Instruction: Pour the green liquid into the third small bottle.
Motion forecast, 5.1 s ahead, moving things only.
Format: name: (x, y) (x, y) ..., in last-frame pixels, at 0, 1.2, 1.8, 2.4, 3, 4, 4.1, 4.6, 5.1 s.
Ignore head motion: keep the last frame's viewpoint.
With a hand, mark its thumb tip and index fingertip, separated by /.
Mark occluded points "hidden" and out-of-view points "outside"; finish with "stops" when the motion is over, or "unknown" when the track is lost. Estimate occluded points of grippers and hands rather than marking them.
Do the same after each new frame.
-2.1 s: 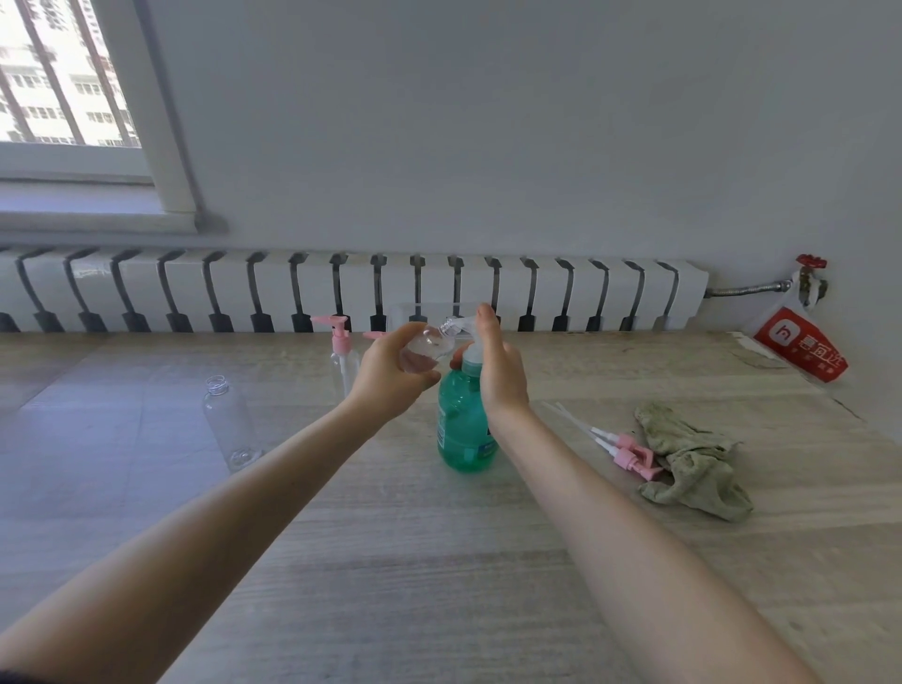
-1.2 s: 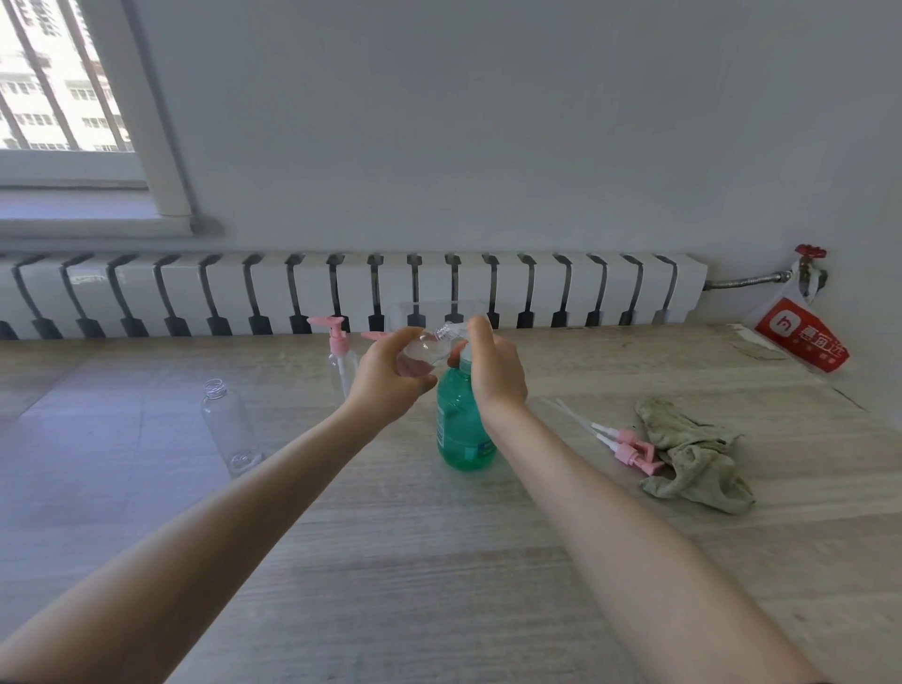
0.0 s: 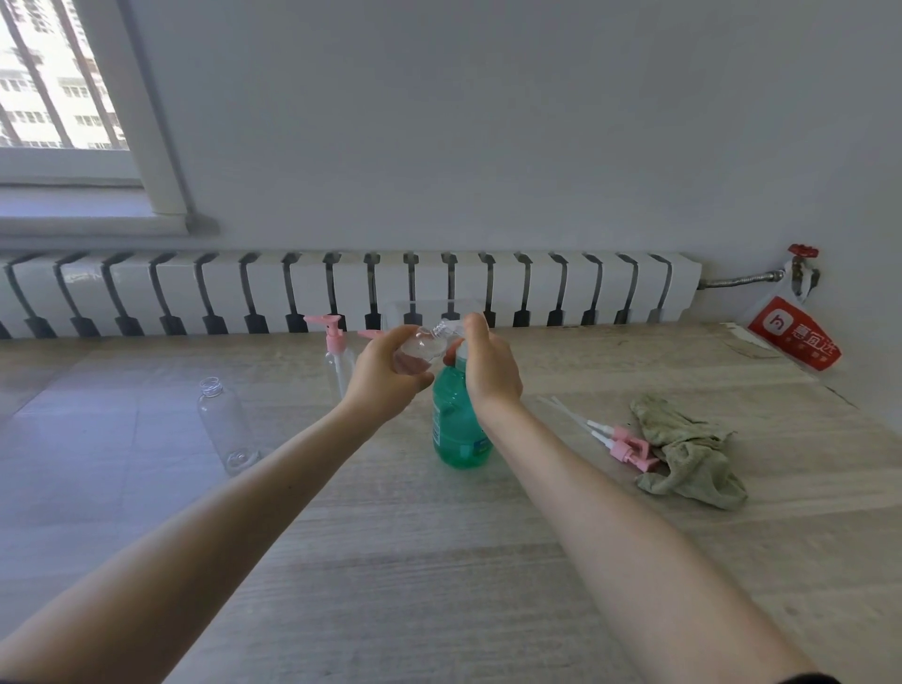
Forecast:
right hand: (467, 312)/(454, 356) (463, 306)/(442, 353) (465, 308)/(448, 357) (465, 302)/(446, 342) (465, 312)/(436, 356) (452, 307)/(438, 349) (452, 311)/(439, 351) (453, 310)/(439, 351) (455, 300)/(431, 342)

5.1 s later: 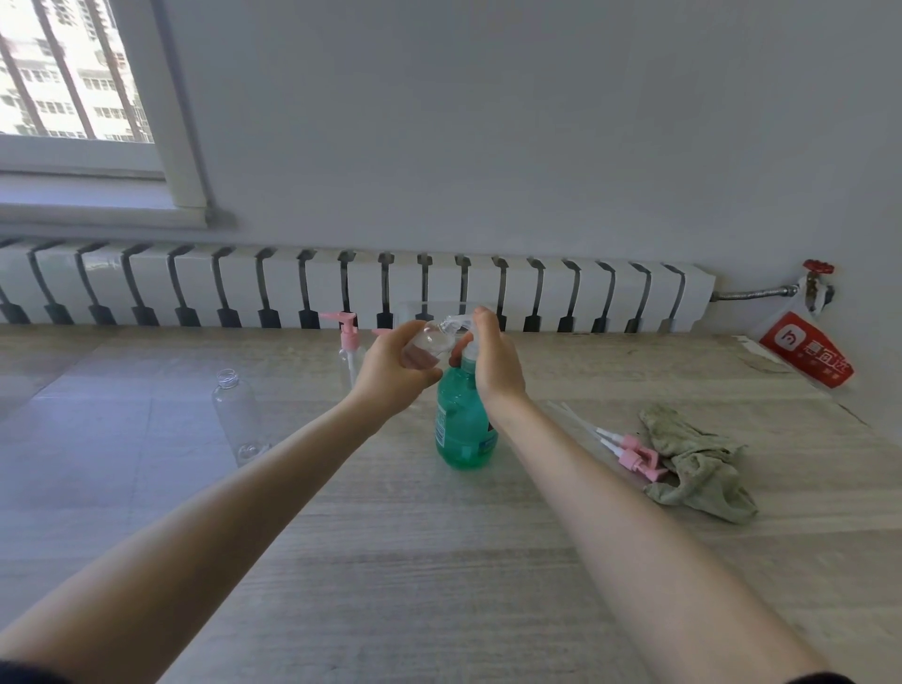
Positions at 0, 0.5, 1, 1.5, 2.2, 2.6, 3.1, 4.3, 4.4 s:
right hand: (472, 302)/(445, 343) (476, 314)/(450, 356) (469, 309)/(450, 350) (471, 304)/(450, 334) (465, 312)/(446, 355) (497, 278)/(465, 294) (474, 302)/(474, 300) unknown

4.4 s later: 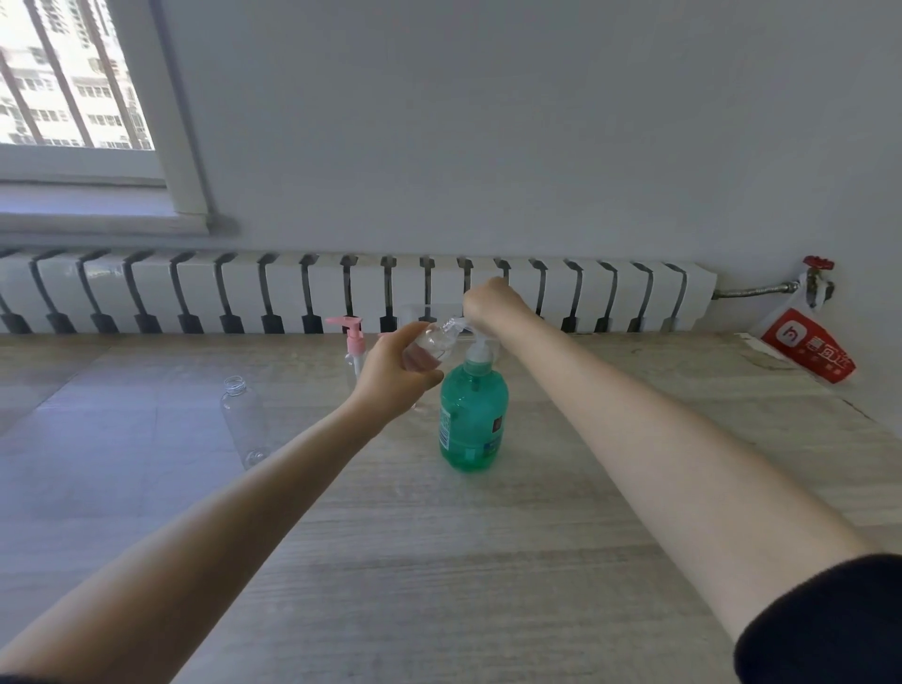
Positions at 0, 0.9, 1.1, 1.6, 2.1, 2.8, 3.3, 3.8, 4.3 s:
right hand: (477, 301)/(473, 300) (474, 315)/(471, 316) (475, 306)/(471, 320) (466, 301)/(487, 284) (463, 311)/(481, 289) (463, 290)/(484, 278) (459, 305)/(478, 282) (453, 302)/(473, 289) (448, 284)/(479, 273)

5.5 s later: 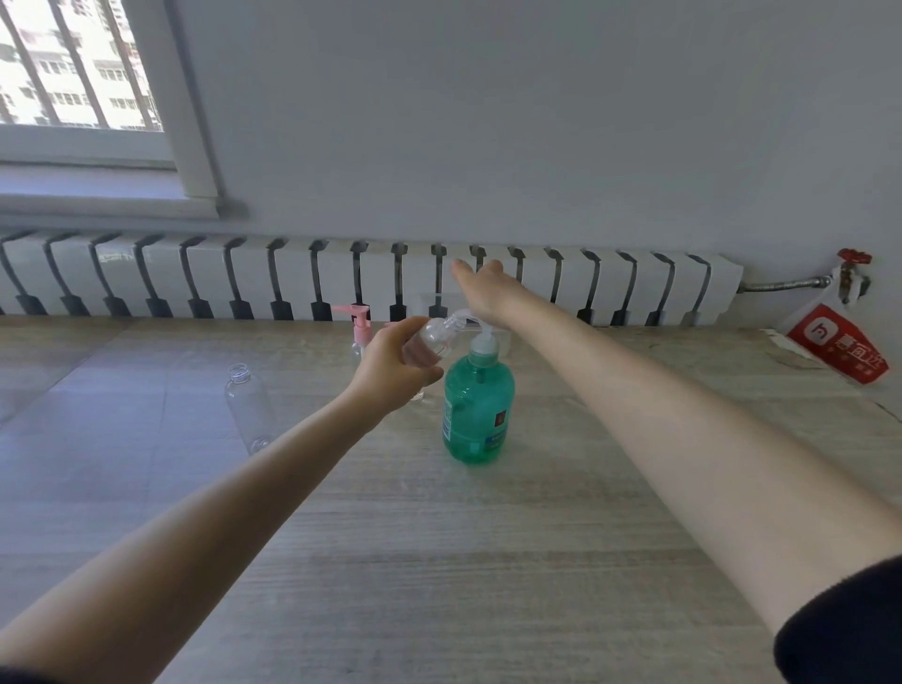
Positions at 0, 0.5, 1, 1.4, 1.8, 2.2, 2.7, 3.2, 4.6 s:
small clear plastic bottle: (427, 343) (423, 339) (428, 346) (421, 344) (421, 342) (423, 345) (419, 352) (422, 358) (512, 432)
green liquid pump bottle: (478, 405) (478, 406) (477, 405) (478, 405) (479, 405) (477, 406) (479, 403) (483, 406) (537, 400)
left hand: (443, 373)/(432, 320) (440, 367)/(427, 313) (443, 373)/(432, 320) (437, 373)/(429, 322) (438, 371)/(428, 319) (439, 374)/(431, 322) (434, 380)/(426, 328) (441, 385)/(431, 340) (533, 458)/(520, 403)
right hand: (455, 263)/(489, 266) (451, 264)/(488, 262) (446, 275)/(478, 274) (451, 265)/(488, 269) (452, 259)/(489, 260) (450, 270)/(482, 270) (470, 245)/(485, 272) (468, 329)/(474, 321) (642, 413)/(643, 417)

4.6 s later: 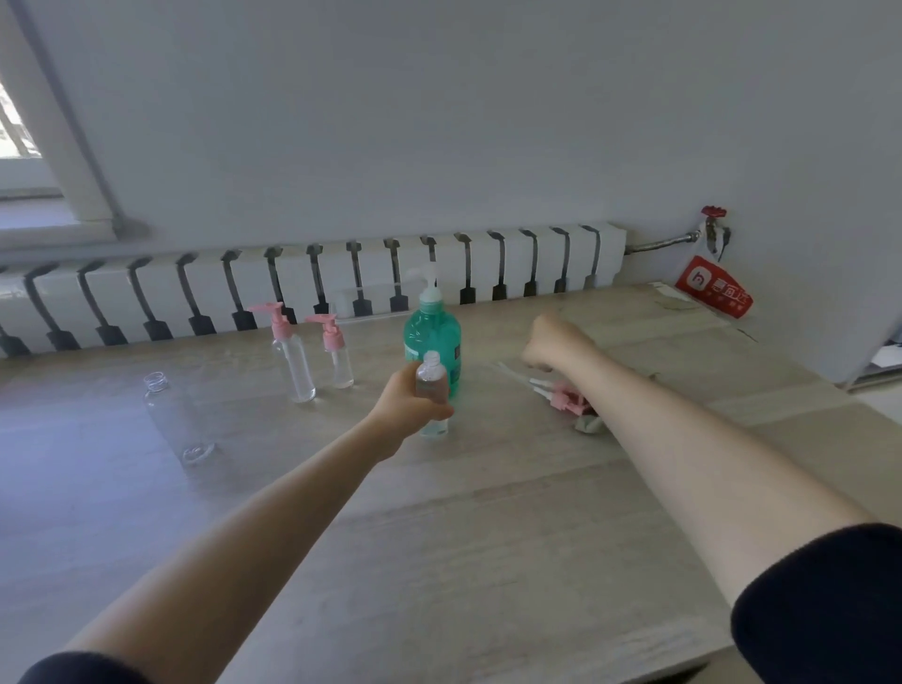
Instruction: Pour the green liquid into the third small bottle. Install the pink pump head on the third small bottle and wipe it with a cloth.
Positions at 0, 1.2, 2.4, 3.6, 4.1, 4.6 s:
small clear plastic bottle: (433, 396) (418, 397) (372, 398) (405, 405) stops
pink pump head with tube: (561, 388) (554, 350) (414, 276) hidden (400, 353) (397, 354)
left hand: (452, 415)/(438, 371) (436, 400)/(424, 370) (385, 407)/(384, 382) (418, 415)/(414, 379) stops
right hand: (540, 361)/(540, 363) (528, 338)/(534, 352) (405, 285)/(397, 281) (394, 357)/(406, 357) (401, 381)/(390, 362) (389, 371)/(387, 361)

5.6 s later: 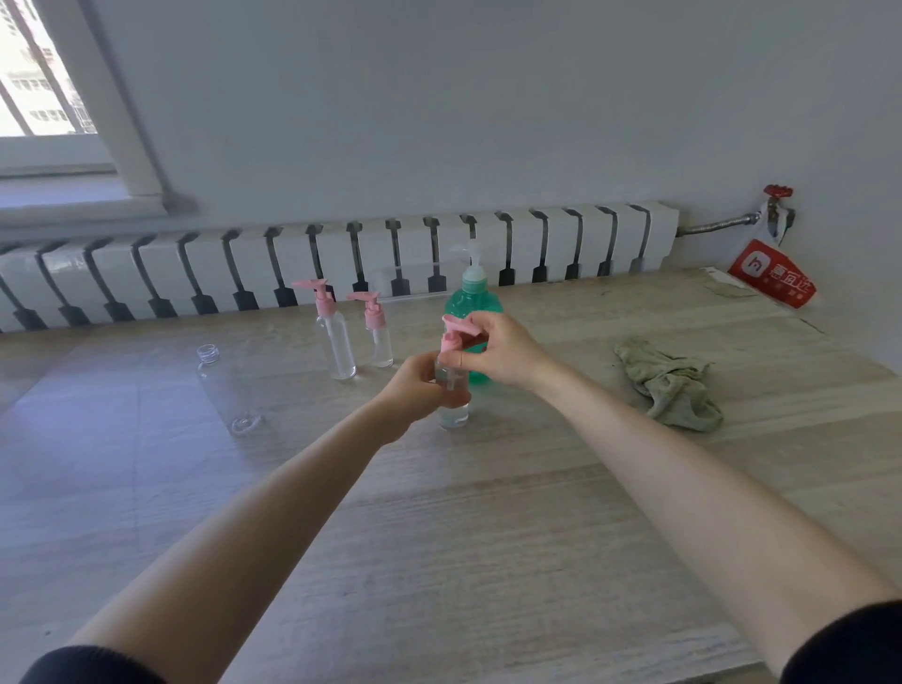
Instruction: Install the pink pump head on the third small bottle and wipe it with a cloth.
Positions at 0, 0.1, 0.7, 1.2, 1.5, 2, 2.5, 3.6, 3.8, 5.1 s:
small clear plastic bottle: (452, 392) (453, 392) (454, 391) (454, 393) (453, 389) (455, 382) (479, 389) (469, 385) stops
pink pump head with tube: (454, 336) (454, 336) (454, 335) (455, 336) (451, 330) (457, 322) (479, 336) (476, 336) (477, 335) (484, 339)
olive green cloth: (671, 384) (671, 384) (671, 384) (671, 384) (671, 384) (671, 384) (663, 395) (579, 431) (558, 404) (532, 437)
left hand: (466, 397)/(469, 369) (466, 396)/(469, 372) (469, 398)/(467, 369) (467, 400)/(469, 372) (468, 390)/(468, 372) (472, 375)/(463, 371) (504, 396)/(485, 359) (489, 397)/(487, 373) (487, 401)/(486, 375) (477, 402)/(492, 388)
right hand: (436, 356)/(443, 341) (432, 368)/(444, 342) (473, 351)/(444, 336) (442, 357)/(439, 341) (440, 339)/(436, 321) (444, 327)/(449, 315) (638, 358)/(675, 348) (503, 354)/(508, 350) (524, 315)/(526, 318) (483, 367)/(473, 351)

